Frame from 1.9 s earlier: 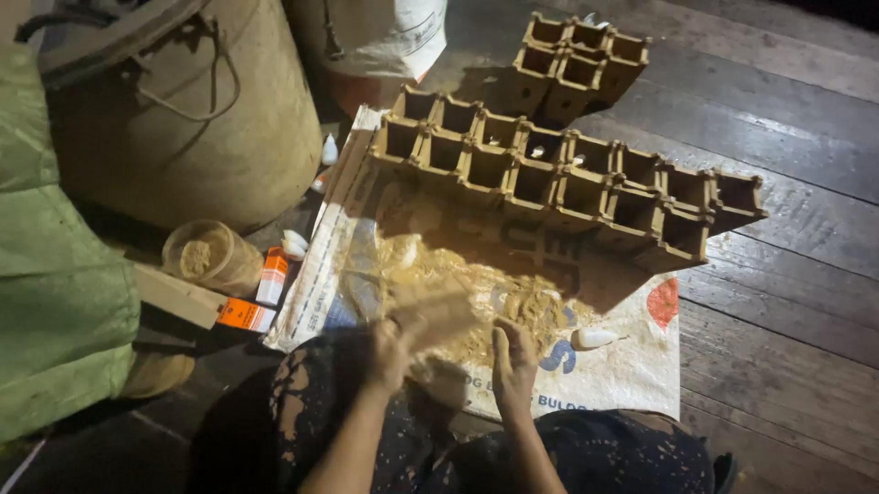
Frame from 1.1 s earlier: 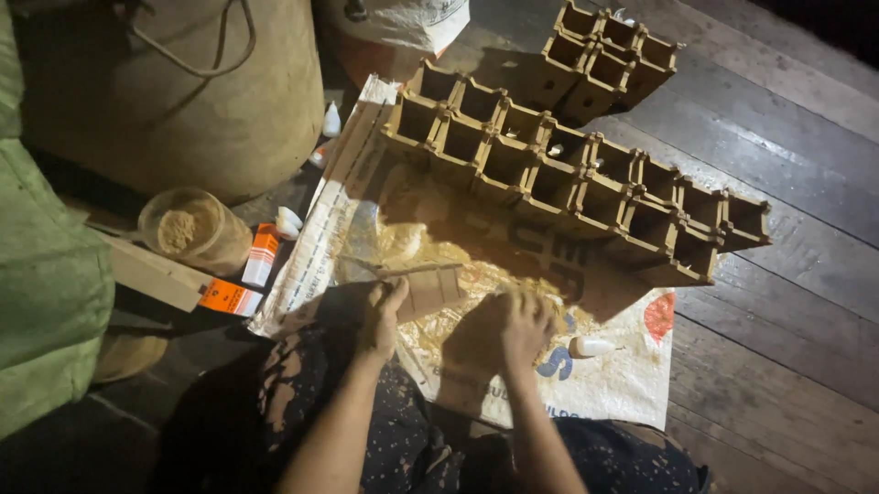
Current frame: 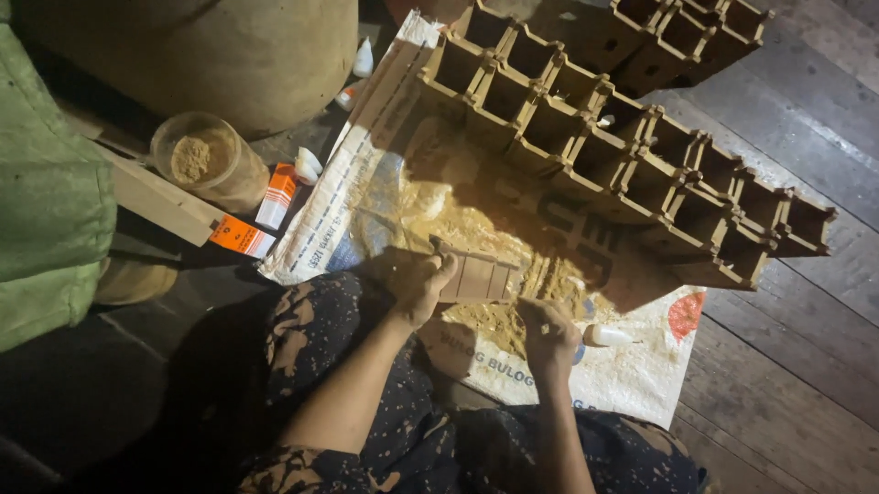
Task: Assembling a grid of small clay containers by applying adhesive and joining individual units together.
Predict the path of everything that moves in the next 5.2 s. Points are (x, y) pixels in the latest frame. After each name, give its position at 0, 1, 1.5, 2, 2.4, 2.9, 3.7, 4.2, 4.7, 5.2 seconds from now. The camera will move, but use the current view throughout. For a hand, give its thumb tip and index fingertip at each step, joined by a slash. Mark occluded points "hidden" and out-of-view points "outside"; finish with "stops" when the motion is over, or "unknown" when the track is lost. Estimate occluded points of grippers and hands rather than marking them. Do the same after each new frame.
left hand: (457, 259)/(448, 270) (461, 262)/(458, 256) (461, 261)/(458, 263) (463, 259)/(456, 259) (460, 263)/(458, 265) (459, 262)/(454, 260) (456, 249)/(458, 253) (457, 254)/(457, 255) (452, 256)/(455, 257) (458, 246)/(460, 249)
right hand: (519, 307)/(518, 305) (505, 306)/(504, 308) (492, 326)/(510, 308) (487, 318)/(516, 303) (496, 321)/(522, 303) (487, 318)/(516, 300) (516, 303)/(514, 307) (454, 321)/(466, 298) (453, 322)/(461, 302) (523, 318)/(526, 318)

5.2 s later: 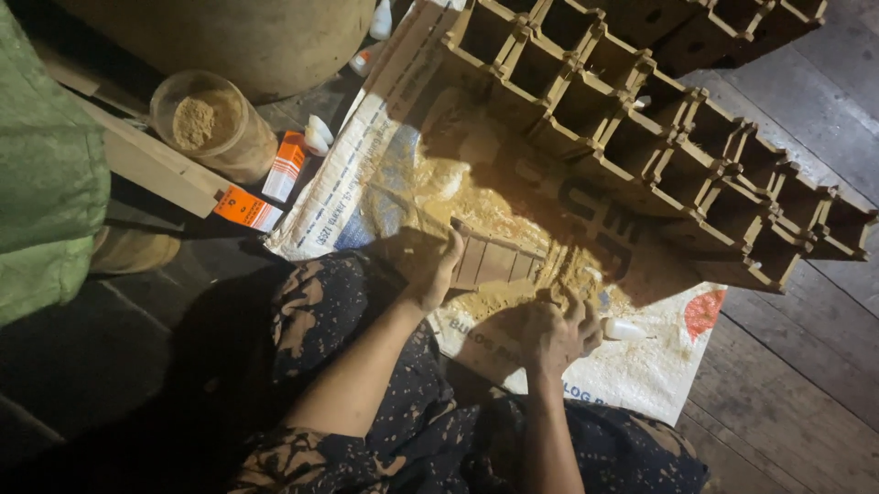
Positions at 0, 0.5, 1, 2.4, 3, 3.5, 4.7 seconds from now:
left hand: (478, 229)/(477, 232) (472, 244)/(467, 281) (470, 244)/(470, 269) (474, 243)/(487, 285) (471, 239)/(513, 263) (469, 246)/(482, 245) (476, 229)/(486, 231)
right hand: (536, 305)/(540, 305) (475, 303)/(472, 293) (454, 313)/(466, 294) (454, 305)/(466, 286) (453, 318)/(458, 300) (464, 321)/(476, 290) (459, 328)/(462, 301)

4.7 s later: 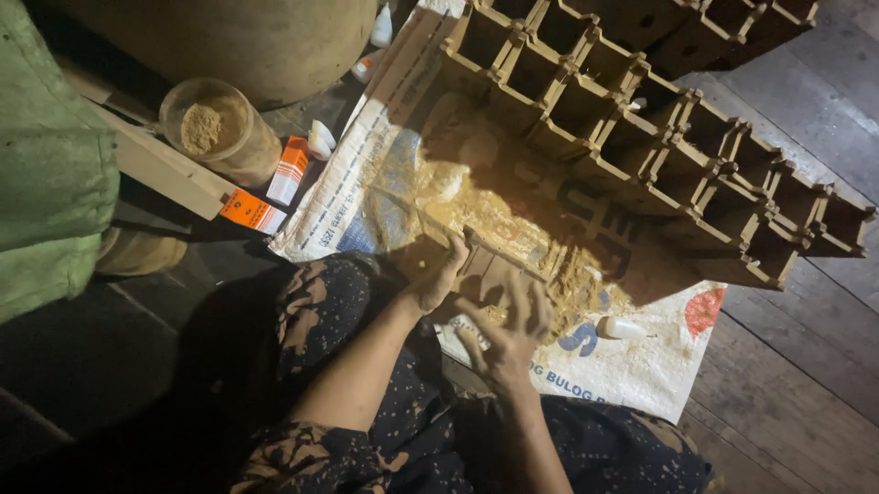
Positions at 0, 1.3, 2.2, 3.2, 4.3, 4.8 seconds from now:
left hand: (471, 228)/(482, 232) (477, 235)/(489, 241) (451, 229)/(482, 237) (471, 240)/(475, 242) stops
right hand: (457, 327)/(460, 300) (464, 322)/(477, 286) (540, 330)/(529, 316) (517, 324)/(536, 308) (544, 323)/(543, 319) (517, 313)/(538, 299)

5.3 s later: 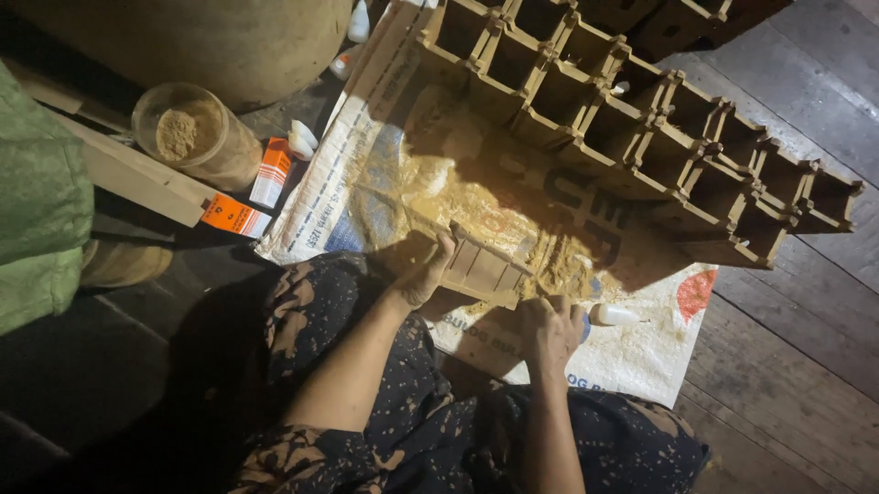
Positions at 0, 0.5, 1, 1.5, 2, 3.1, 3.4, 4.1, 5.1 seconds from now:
small white glue bottle: (614, 314) (614, 314) (614, 314) (614, 314) (614, 314) (614, 314) (614, 314) (610, 318) (486, 314)
left hand: (468, 230)/(465, 232) (456, 236)/(462, 229) (456, 246)/(459, 238) (459, 246)/(455, 236) (463, 256)/(461, 246) (480, 239)/(457, 237) (469, 234)/(467, 233) (471, 224)/(485, 229) (442, 230)/(481, 235)
right hand: (523, 305)/(531, 307) (499, 309)/(524, 296) (505, 308)/(530, 295) (498, 319)/(527, 292) (525, 294)/(537, 289) (504, 310)/(523, 297) (515, 298)/(530, 292) (593, 317)/(624, 324) (484, 318)/(496, 303)

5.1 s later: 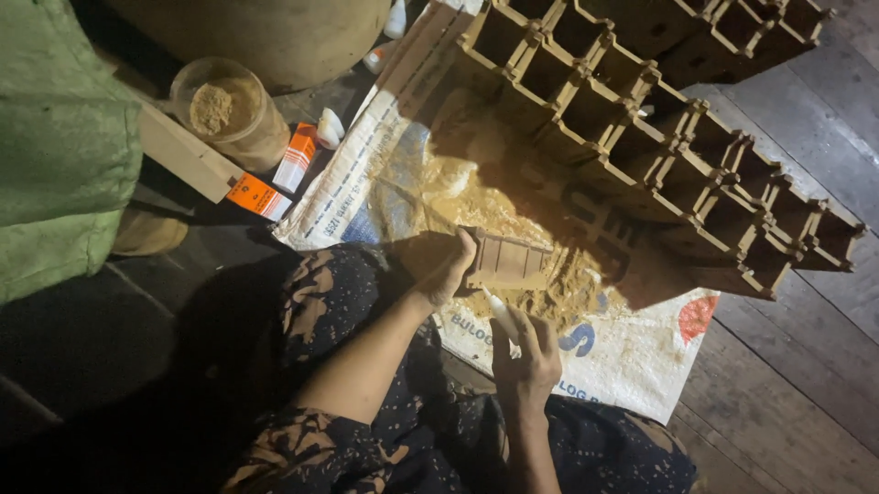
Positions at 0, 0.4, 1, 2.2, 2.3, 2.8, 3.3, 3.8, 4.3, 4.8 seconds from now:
small white glue bottle: (503, 317) (494, 319) (488, 317) (507, 318) (508, 317) (517, 316) (528, 320) (538, 322) (552, 324) (561, 326)
left hand: (466, 231)/(499, 240) (468, 230)/(467, 268) (466, 230)/(506, 252) (472, 232)/(488, 264) (469, 232)/(507, 269) (468, 232)/(473, 260) (466, 229)/(464, 261) (464, 229)/(464, 261) (466, 229)/(458, 261) (466, 231)/(464, 266)
right hand: (495, 322)/(510, 307) (489, 321)/(499, 308) (484, 318)/(495, 307) (501, 317)/(510, 310) (503, 319)/(512, 310) (509, 317)/(520, 311) (516, 317)/(528, 311) (529, 317)/(541, 313) (543, 317)/(555, 316) (546, 316)/(564, 320)

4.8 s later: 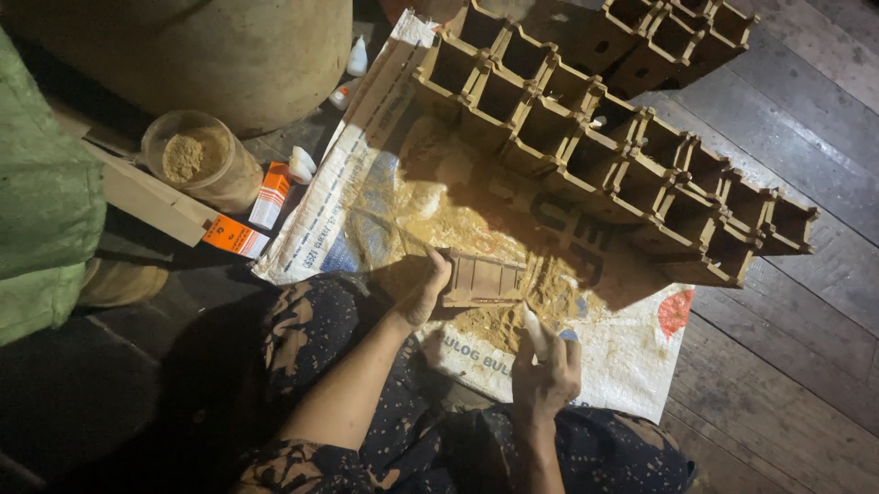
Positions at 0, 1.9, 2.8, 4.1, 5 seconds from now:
small square brown clay container: (479, 281) (439, 226) (451, 227) (459, 232) (459, 232)
small white glue bottle: (536, 333) (652, 368) (604, 335) (549, 333) (543, 282)
left hand: (435, 251)/(438, 285) (469, 274)/(445, 241) (496, 252)/(456, 232) (231, 298)/(220, 299) (440, 234)/(442, 213)
right hand: (524, 326)/(542, 328) (640, 364)/(657, 354) (598, 345)/(597, 333) (538, 346)/(544, 338) (538, 290)/(537, 282)

